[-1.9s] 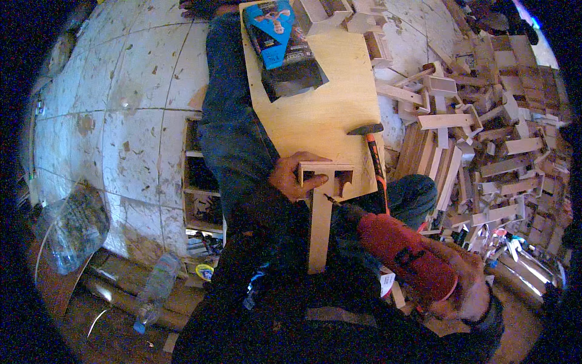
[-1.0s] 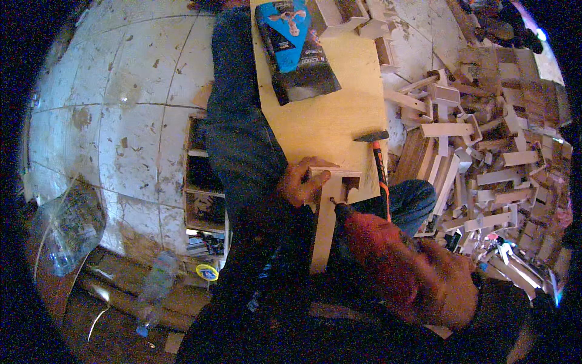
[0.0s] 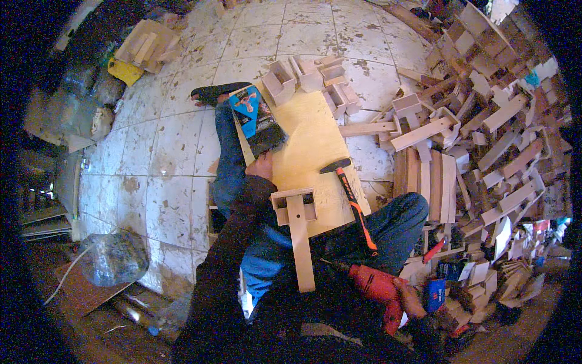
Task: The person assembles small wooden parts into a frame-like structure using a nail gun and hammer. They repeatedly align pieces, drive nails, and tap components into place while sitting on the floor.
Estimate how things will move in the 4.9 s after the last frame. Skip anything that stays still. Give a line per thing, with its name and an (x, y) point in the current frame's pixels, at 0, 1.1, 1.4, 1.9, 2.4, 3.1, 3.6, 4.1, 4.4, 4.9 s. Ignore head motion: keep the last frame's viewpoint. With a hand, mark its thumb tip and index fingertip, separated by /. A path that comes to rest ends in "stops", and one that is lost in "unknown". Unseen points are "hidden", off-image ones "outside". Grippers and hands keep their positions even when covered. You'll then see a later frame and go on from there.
orange and black hammer: (351, 200) (351, 200) (351, 200) (351, 200) (350, 186) (342, 173) (339, 165) (348, 150) (340, 169) (341, 175)
wooden box frame with long slat attached: (297, 223) (298, 224) (297, 199) (310, 147) (304, 151) (302, 152) (301, 145) (306, 150) stops
left hand: (267, 159)/(268, 155) (258, 158)/(257, 148) (233, 142)/(233, 132) (297, 143)/(294, 130) (297, 154)/(296, 144) (299, 159)/(285, 136) (282, 158)/(280, 126) (291, 168)/(287, 131) (285, 167)/(286, 130) (287, 168)/(288, 135)
right hand: (397, 280)/(390, 280) (300, 235)/(323, 234) (286, 209)/(304, 195) (299, 175)/(317, 161) (350, 202)/(360, 200) (370, 221)/(374, 227) (364, 219)/(375, 221) (369, 215)/(378, 225) (355, 216)/(366, 219) (361, 215)/(367, 215)

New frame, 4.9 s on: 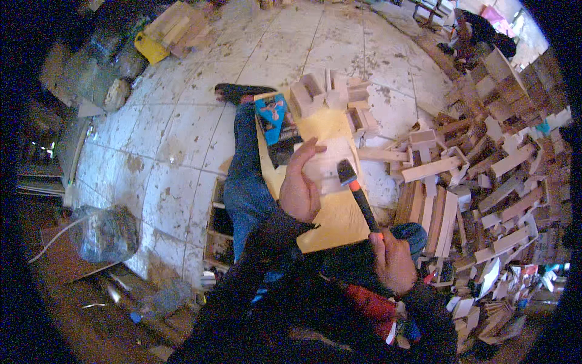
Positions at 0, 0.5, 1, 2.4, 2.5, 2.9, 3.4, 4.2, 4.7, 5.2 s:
orange and black hammer: (359, 198) (365, 232) (361, 240) stops
wooden box frame with long slat attached: (327, 168) (334, 170) (370, 182) (440, 141) stops
small open wooden box: (307, 94) (307, 94) (307, 94) (334, 100) (352, 129) (315, 196) (306, 205) (305, 215) stops
long flat wooden slat: hidden hidden (460, 221) (439, 221) (440, 221) (458, 221) (409, 215) (309, 252) (310, 246) (310, 246)
left hand: (308, 182)/(317, 151) (330, 197)/(335, 188) (358, 157)/(352, 137) (337, 112)/(329, 104) (350, 134)/(342, 124) (322, 200)/(315, 190) (294, 198)/(289, 188) (295, 208)/(295, 200) (277, 215)/(274, 193) (223, 223)/(217, 216)
right hand: (371, 238)/(374, 239) (362, 248)/(371, 247) (367, 231)/(385, 211) (434, 243)/(442, 247) (434, 244)/(441, 251) (453, 235)/(461, 236) (443, 195)/(438, 190) (314, 239)/(316, 240) (379, 257)/(386, 257) (388, 311)/(385, 307)

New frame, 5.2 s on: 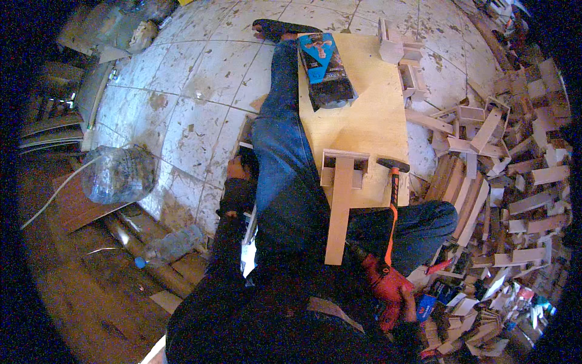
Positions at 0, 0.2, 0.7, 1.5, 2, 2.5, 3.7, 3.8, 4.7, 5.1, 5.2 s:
red electric drill: (385, 281) (385, 280) (379, 282) (459, 272) (419, 240) (373, 205) (326, 181) (327, 182) (402, 265) stops
left hand: (247, 165)/(241, 157) (249, 162)/(244, 153) (251, 158)/(248, 154) (240, 152)/(235, 145) (352, 175)/(360, 177) (363, 185)/(377, 185) (356, 191)/(371, 191) (353, 191)/(357, 189) (339, 171)/(341, 160) stops
right hand: (400, 291)/(398, 285) (392, 293)/(392, 285) (387, 295)/(393, 282) (451, 302)/(465, 275) (437, 293)/(454, 249) (417, 278)/(435, 225) (400, 262)/(372, 195) (402, 261)/(375, 193) (392, 296)/(416, 269) stops

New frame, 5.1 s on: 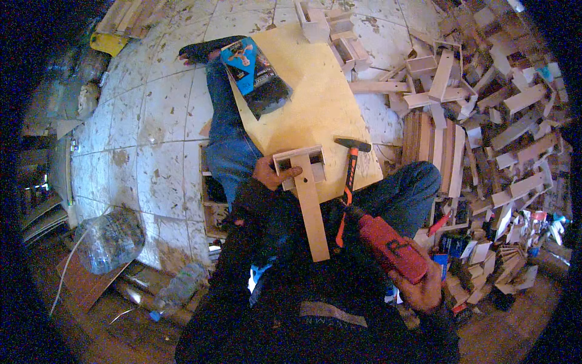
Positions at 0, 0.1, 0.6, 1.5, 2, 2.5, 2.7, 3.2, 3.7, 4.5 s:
red electric drill: (391, 248) (389, 247) (375, 232) (379, 232) (367, 227) (333, 218) (339, 226) (327, 211) (390, 240) (385, 245)
small open wooden box: (299, 167) (300, 167) (306, 170) (307, 172) (316, 173) (329, 183) (330, 184) (328, 184) (314, 176) (296, 163)
long flat wooden slat: (310, 208) (311, 209) (314, 211) (315, 213) (322, 217) (331, 224) (330, 224) (328, 225) (321, 215) (305, 205)
left hand: (299, 172)/(295, 158) (301, 172)/(297, 158) (305, 174)/(303, 160) (306, 176)/(304, 161) (310, 176)/(309, 162) (313, 189)/(311, 163) (309, 190)/(309, 160) (303, 178)/(308, 160) (293, 163)/(302, 157) (266, 119)/(268, 113)
right hand: (390, 275)/(406, 241) (390, 275)/(405, 241) (379, 264)/(395, 226) (383, 269)/(401, 226) (379, 275)/(395, 217) (347, 275)/(333, 196) (345, 274)/(347, 197) (337, 247)/(344, 177) (410, 254)/(407, 235) (405, 244)/(405, 239)

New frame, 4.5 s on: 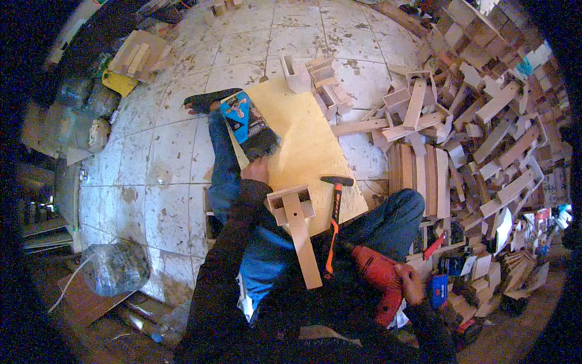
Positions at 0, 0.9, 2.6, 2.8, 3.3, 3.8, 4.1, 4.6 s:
red electric drill: (377, 270) (367, 257) stops
orange and black hammer: (335, 218) (335, 218) (340, 179) (375, 194) (526, 265) (461, 218) (530, 233) (365, 188)
small open wooden box: (291, 204) (298, 191) (298, 160) (301, 159) (307, 160) (309, 158) (309, 158) (299, 157)
left hand: (262, 165)/(264, 159) (244, 159)/(240, 149) (288, 170)/(285, 157) (289, 172)/(276, 156) (273, 171)/(276, 150) (275, 176)/(276, 149) (276, 176)/(276, 151) (295, 177)/(287, 156)
right hand: (397, 268)/(397, 264) (291, 228)/(313, 221) (368, 223)/(363, 219) (370, 248)/(363, 238) (471, 229)/(440, 252) (384, 237)/(381, 249) (425, 221)/(412, 233) (369, 220)/(375, 219)

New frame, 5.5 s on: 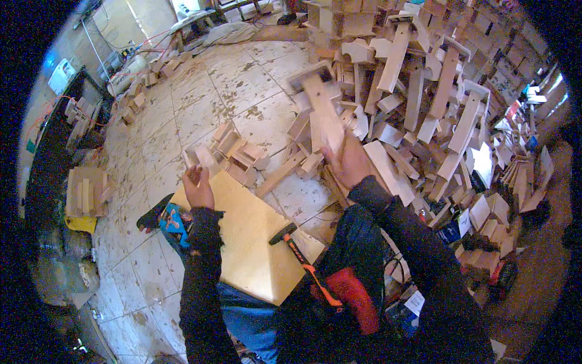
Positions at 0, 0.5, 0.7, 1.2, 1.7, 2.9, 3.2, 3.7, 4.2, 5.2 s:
red electric drill: (348, 291) (348, 291) (348, 291) (348, 291) (348, 291) (348, 291) (348, 291) (348, 291) (340, 288) (333, 279)
small open wooden box: (314, 84) (327, 88) stops
small open wooden box: (201, 161) (201, 160) (200, 164) (241, 233) (240, 271) (239, 276) (242, 276) (251, 283) stops
long flat wooden slat: (387, 170) (382, 165) (383, 165) (384, 171) (256, 191) (275, 298) (276, 297) (277, 307) stops
left hand: (205, 169)/(194, 166) (198, 167)/(196, 160) (199, 168)/(193, 162) (227, 241)/(222, 229) (236, 279)/(232, 271) (240, 276)/(228, 265) (243, 276)/(234, 266) (250, 283)/(241, 273) (220, 306)/(196, 296) (226, 318)/(218, 319)
right hand: (327, 151)/(344, 130) (380, 195)/(395, 188) (382, 198)/(401, 185) (395, 184)/(400, 185) (340, 180)/(356, 147) (268, 285)/(273, 277) (266, 281)/(276, 283) (266, 289)/(280, 292) (337, 294)/(360, 271) (357, 302)/(345, 258)

